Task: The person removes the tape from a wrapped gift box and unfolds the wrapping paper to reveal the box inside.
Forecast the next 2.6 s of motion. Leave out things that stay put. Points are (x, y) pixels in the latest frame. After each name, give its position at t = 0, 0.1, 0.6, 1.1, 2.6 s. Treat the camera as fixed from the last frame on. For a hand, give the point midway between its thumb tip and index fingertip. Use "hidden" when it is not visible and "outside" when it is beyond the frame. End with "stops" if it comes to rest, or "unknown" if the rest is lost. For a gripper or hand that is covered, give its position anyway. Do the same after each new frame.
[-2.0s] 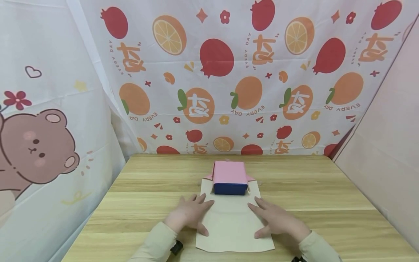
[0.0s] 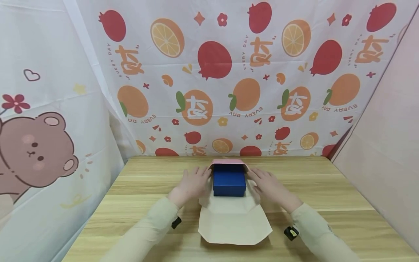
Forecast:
left hand: (199, 182) (198, 177) (198, 162) (200, 162) (200, 171)
right hand: (240, 180) (240, 177) (237, 164) (235, 165) (234, 169)

